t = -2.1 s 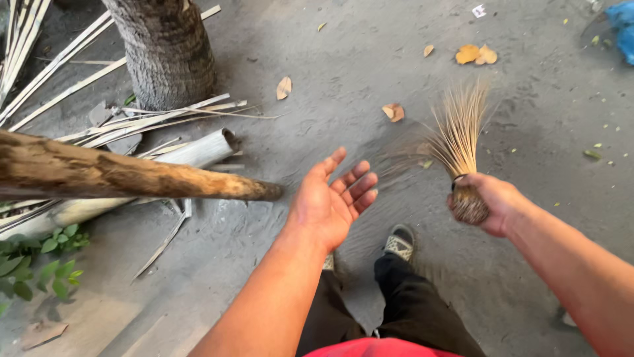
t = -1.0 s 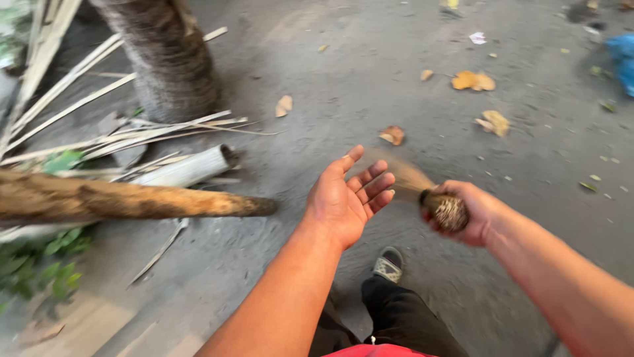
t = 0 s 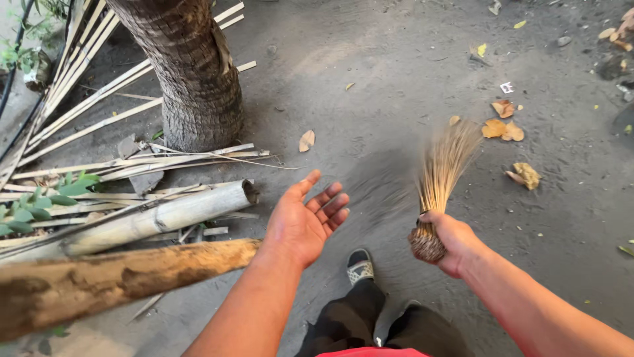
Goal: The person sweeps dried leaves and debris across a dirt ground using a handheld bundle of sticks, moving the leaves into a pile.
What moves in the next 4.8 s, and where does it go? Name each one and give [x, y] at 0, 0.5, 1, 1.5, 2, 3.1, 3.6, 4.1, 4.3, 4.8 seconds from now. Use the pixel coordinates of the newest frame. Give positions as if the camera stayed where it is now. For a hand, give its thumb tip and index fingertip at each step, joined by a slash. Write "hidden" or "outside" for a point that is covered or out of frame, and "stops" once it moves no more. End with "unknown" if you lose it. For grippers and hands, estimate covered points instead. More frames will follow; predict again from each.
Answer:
stick broom: [436, 196] [328, 216] [309, 159] [308, 117] [361, 101] [509, 45] [526, 91] [460, 142] [483, 70] [493, 122]
pale tan oval leaf: [307, 141] [307, 141] [307, 141] [307, 141] outside outside outside outside hidden hidden
left hand: [310, 180]/[318, 175] [251, 166]/[261, 162] [247, 134]/[257, 136] [258, 92]/[265, 90] [287, 75]/[294, 74] [386, 26]/[399, 39] [532, 124]/[522, 150] [465, 135]/[449, 144] [486, 80]/[477, 85] [500, 117]/[486, 123]
right hand: [423, 216]/[419, 220] [336, 203]/[331, 215] [319, 150]/[317, 159] [316, 110]/[312, 118] [373, 98]/[370, 107] [489, 68]/[486, 77] [524, 105]/[504, 112] outside outside/[616, 130] outside

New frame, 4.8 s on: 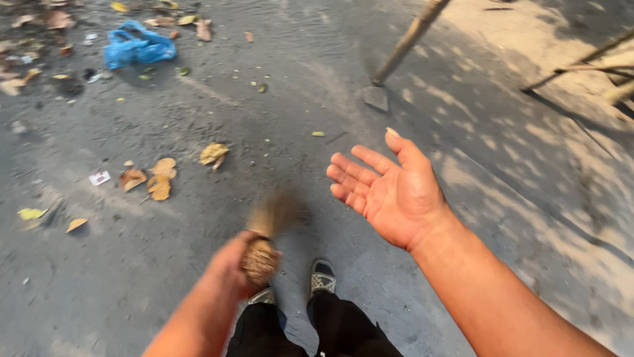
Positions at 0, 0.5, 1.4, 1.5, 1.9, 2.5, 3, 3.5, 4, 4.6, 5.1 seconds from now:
stick broom: [265, 235] [298, 213] [325, 156] [284, 144] [387, 126] [373, 111] [289, 73] [247, 42] [299, 33] outside outside
left hand: [259, 231]/[264, 240] [297, 217]/[304, 226] [321, 156]/[329, 164] [291, 144]/[295, 151] [386, 126]/[391, 135] [375, 116]/[374, 120] [306, 74]/[306, 83] [264, 45]/[268, 54] [291, 27]/[299, 35] outside/[331, 1] outside
right hand: [391, 135]/[354, 149] [448, 156]/[405, 164] [479, 49]/[438, 73] [487, 53]/[445, 77] [508, 47]/[466, 69] [521, 35]/[478, 60] outside/[444, 22] outside outside outside outside

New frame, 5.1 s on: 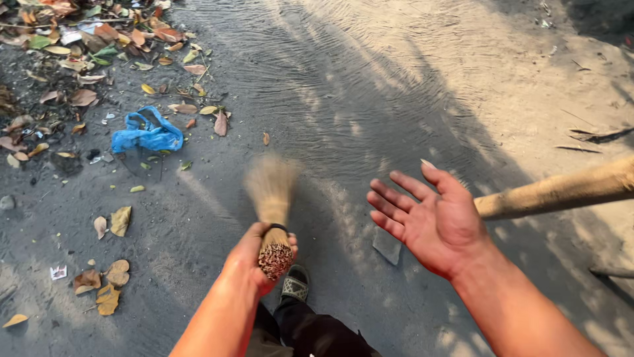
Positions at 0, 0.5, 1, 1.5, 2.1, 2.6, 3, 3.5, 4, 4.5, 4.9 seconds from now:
stick broom: [274, 216] [222, 180] [137, 133] [203, 120] [224, 86] [229, 48] [134, 34] [175, 33] outside outside outside
left hand: [268, 221]/[285, 230] [233, 186]/[244, 191] [147, 131]/[160, 135] [191, 117]/[202, 123] [210, 81]/[220, 86] [228, 50]/[243, 59] [154, 34]/[153, 43] [167, 30]/[176, 35] [157, 4]/[168, 9] outside outside
right hand: [426, 167]/[391, 174] [379, 118]/[353, 133] [285, 19]/[276, 53] outside/[256, 15] outside outside outside outside outside outside outside

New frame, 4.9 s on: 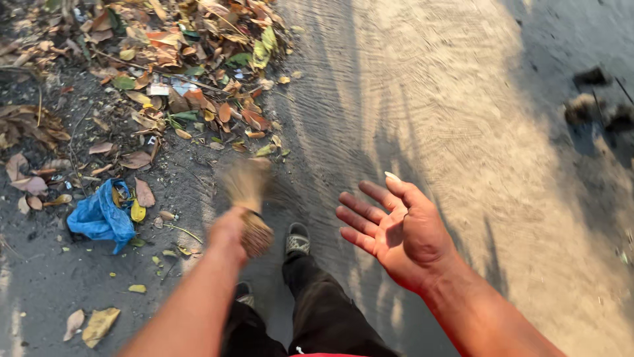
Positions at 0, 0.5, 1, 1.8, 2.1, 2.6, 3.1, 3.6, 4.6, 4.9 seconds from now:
stick broom: [248, 205] [310, 187] [257, 104] [319, 108] [230, 82] [258, 82] outside [112, 43] [268, 63] [224, 11]
heap of dried leaves and litter: [168, 60] [168, 60] [202, 24] [194, 8] [182, 15] outside outside outside outside outside
left hand: [247, 204]/[252, 209] [305, 192]/[314, 200] [280, 130]/[269, 127] [320, 117]/[322, 118] [231, 77]/[231, 82] [259, 86]/[258, 91] outside/[147, 4] [120, 44]/[127, 60] [266, 59]/[271, 69] [248, 34]/[240, 34]
right hand: [391, 179]/[359, 186] [415, 96]/[383, 114] [438, 74]/[405, 92] [413, 38]/[385, 59] [392, 11]/[366, 36] outside/[320, 0] outside outside outside outside

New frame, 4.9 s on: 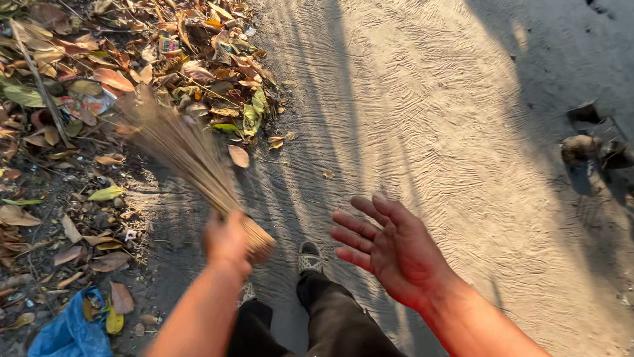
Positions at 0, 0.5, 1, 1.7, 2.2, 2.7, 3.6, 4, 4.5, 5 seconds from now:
stick broom: [208, 183] [292, 194] [400, 201] [345, 208] [230, 224] [157, 328] [177, 215] [110, 97] [119, 111] [113, 120]
heap of dried leaves and litter: [139, 74] [165, 80] [154, 79] [154, 79] [154, 79] [154, 79] [98, 70] [100, 44] [105, 42] [97, 43]
left hand: [238, 212]/[228, 203] [287, 195]/[287, 198] [401, 210]/[401, 208] [343, 208]/[343, 207] [242, 239]/[245, 231] outside/[67, 355] outside/[4, 325] [5, 306]/[29, 284] [32, 272]/[47, 261] [22, 270]/[39, 259]
right hand: [379, 199]/[351, 200] [455, 173]/[419, 180] [511, 171]/[472, 179] [470, 168]/[438, 177] [337, 223]/[321, 234] [200, 323]/[205, 334] [213, 201]/[225, 208] [144, 105]/[156, 116] [174, 118]/[187, 127] [134, 123]/[150, 132]

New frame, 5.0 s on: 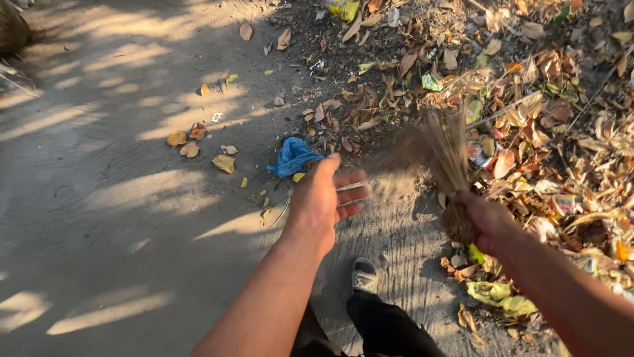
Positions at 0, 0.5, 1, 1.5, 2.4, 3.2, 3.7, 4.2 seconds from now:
stick broom: [453, 178] [440, 205] [399, 248] [394, 235] [312, 265] [277, 232] [301, 265] [274, 278]
blue plastic bag: [295, 158] [295, 158] [295, 158] [295, 158] [295, 158] [228, 178] [311, 99] [311, 99]
heap of dried leaves and litter: [530, 159] [524, 152] [498, 155] [257, 233] stops
left hand: [333, 158]/[340, 159] [327, 162]/[332, 163] [306, 165]/[316, 165] [249, 199]/[264, 198] [107, 297]/[131, 279] outside/[37, 342] [77, 305]/[109, 281] [35, 321]/[75, 295]
right hand: [453, 194]/[446, 205] [458, 210]/[454, 218] [429, 261]/[417, 272] [407, 266]/[400, 281] [317, 281]/[318, 286] [278, 251]/[278, 258] [302, 276]/[307, 281] [293, 279]/[294, 286]

